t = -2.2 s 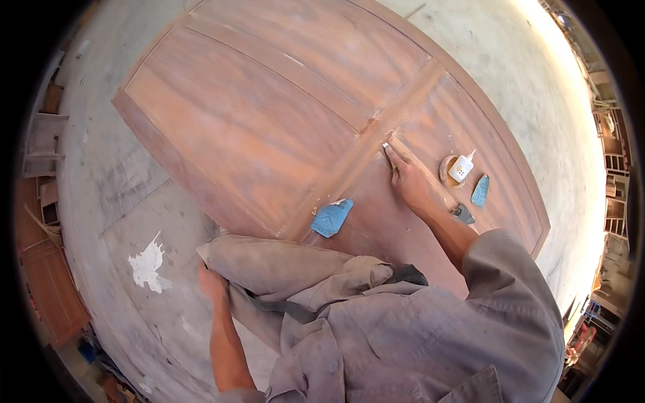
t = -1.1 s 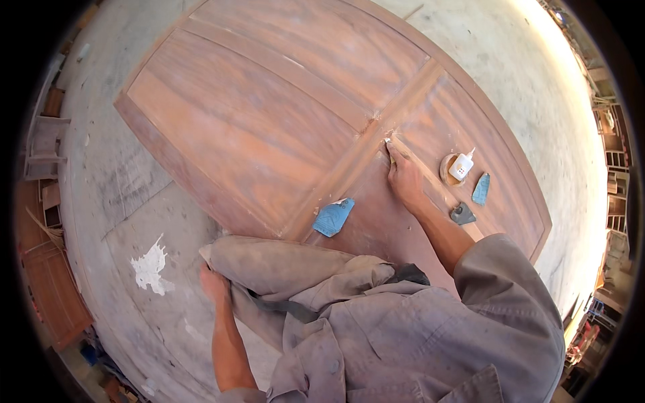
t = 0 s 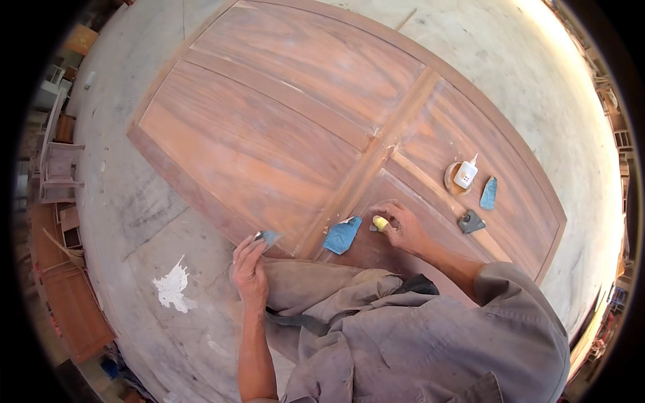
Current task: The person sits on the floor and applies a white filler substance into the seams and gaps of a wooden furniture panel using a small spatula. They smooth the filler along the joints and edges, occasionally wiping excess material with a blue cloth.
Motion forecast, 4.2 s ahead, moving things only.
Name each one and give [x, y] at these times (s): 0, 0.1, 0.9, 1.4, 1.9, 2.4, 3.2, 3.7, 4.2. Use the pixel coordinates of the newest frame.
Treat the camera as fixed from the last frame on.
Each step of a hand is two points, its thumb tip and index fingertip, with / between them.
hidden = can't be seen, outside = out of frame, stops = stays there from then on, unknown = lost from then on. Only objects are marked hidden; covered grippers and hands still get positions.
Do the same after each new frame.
thin metal scraper with yellow grip: [376, 228] [377, 228] [390, 228] [397, 228] stops
folded blue and white sandpaper: [267, 239] [334, 237] [356, 218] [321, 223] [332, 217] [353, 220] [351, 204] [356, 185] [360, 180]
left hand: [260, 254]/[263, 246] [312, 252]/[320, 245] [338, 213]/[360, 213] [302, 225]/[326, 217] [323, 222]/[329, 211] [341, 218]/[353, 216] [350, 198]/[357, 190] [345, 176]/[361, 175] [342, 184]/[357, 178]
right hand: [379, 225]/[375, 206] [355, 225]/[349, 207] [374, 225]/[371, 220] [375, 189]/[389, 159] [367, 185]/[377, 154] [361, 234]/[354, 231] [391, 98]/[393, 82] stops

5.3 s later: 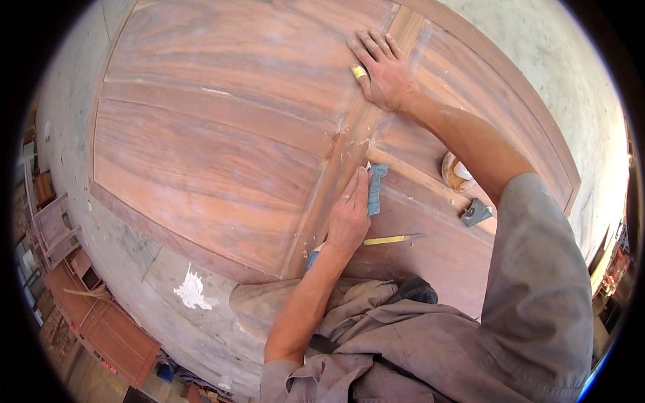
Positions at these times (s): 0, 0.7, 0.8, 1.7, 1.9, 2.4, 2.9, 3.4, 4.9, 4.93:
folded blue and white sandpaper: [375, 187] [369, 187] [373, 181] [374, 172] [368, 188] [373, 180] [376, 165] [370, 191] [378, 160] [378, 159]
left hand: [361, 199]/[363, 170] [355, 199]/[366, 169] [360, 193]/[371, 163] [359, 188]/[368, 155] [354, 203]/[361, 172] [357, 194]/[366, 161] [360, 181]/[372, 148] [357, 193]/[365, 163] [362, 184]/[369, 153] [362, 186]/[369, 155]

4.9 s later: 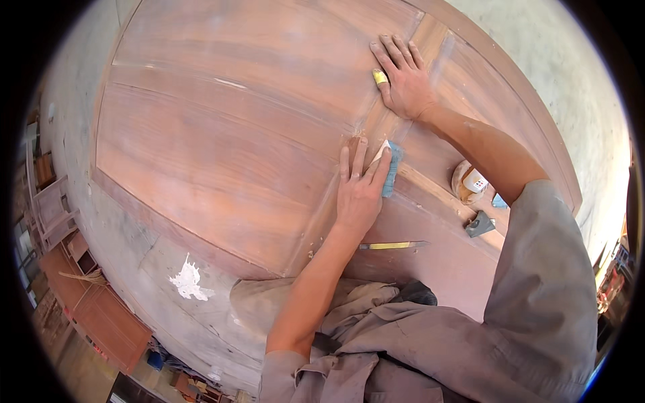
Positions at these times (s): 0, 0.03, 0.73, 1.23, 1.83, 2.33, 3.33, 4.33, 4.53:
folded blue and white sandpaper: [390, 166] [390, 165] [381, 189] [389, 172] [384, 179] [382, 183] [385, 179] [375, 209] [378, 182]
left hand: [373, 189]/[383, 159] [372, 190]/[382, 161] [369, 198]/[380, 169] [369, 194]/[382, 163] [366, 199]/[377, 170] [367, 195]/[377, 165] [370, 193]/[380, 162] [363, 211]/[372, 183] [363, 198]/[373, 166]

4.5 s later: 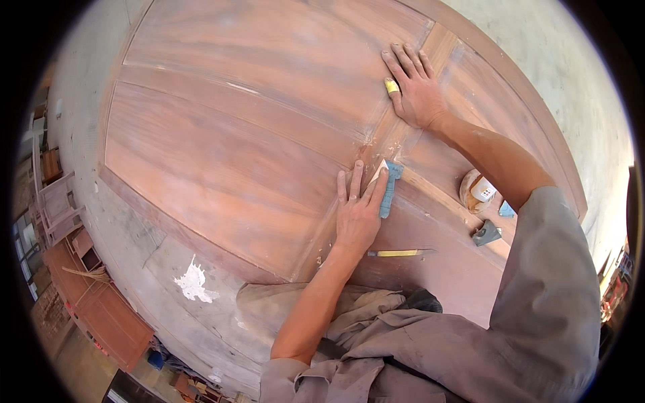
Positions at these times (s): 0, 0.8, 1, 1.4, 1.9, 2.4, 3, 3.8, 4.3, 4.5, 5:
folded blue and white sandpaper: [388, 186] [372, 163] [364, 183] [377, 153] [364, 183] [365, 181] [365, 175] [374, 158] [362, 185] [366, 171] [383, 196]
left hand: [373, 202]/[383, 171] [357, 184]/[364, 150] [353, 192]/[361, 157] [358, 180]/[368, 147] [354, 188]/[361, 156] [353, 192]/[361, 161] [351, 190]/[362, 158] [357, 180]/[366, 146] [351, 195]/[359, 161] [353, 187]/[363, 153] [367, 214]/[375, 183]

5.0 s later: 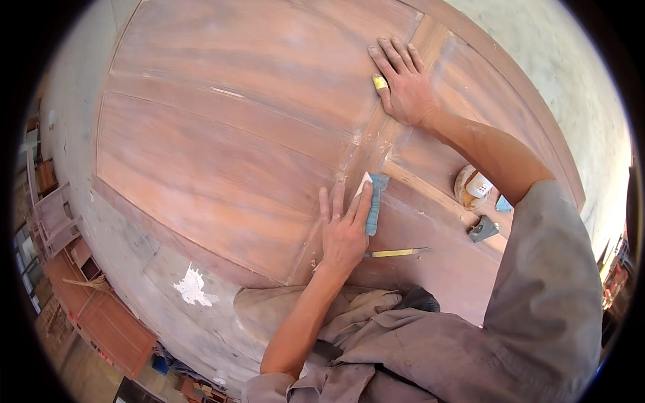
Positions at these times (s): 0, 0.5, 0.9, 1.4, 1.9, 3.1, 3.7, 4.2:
thin metal scraper with yellow grip: [393, 253] [393, 253] [393, 253] [393, 253] [393, 253] [393, 253] [384, 254] [393, 196]
folded blue and white sandpaper: [374, 200] [379, 201] [391, 176] [384, 199] [384, 190] [229, 310] [232, 299] [228, 293]
left hand: [359, 219]/[365, 188] [370, 205]/[377, 174] [374, 194]/[382, 162] [372, 206]/[380, 176] [369, 210]/[379, 177] [239, 313]/[224, 306] [234, 300]/[228, 293] [231, 296]/[226, 290]

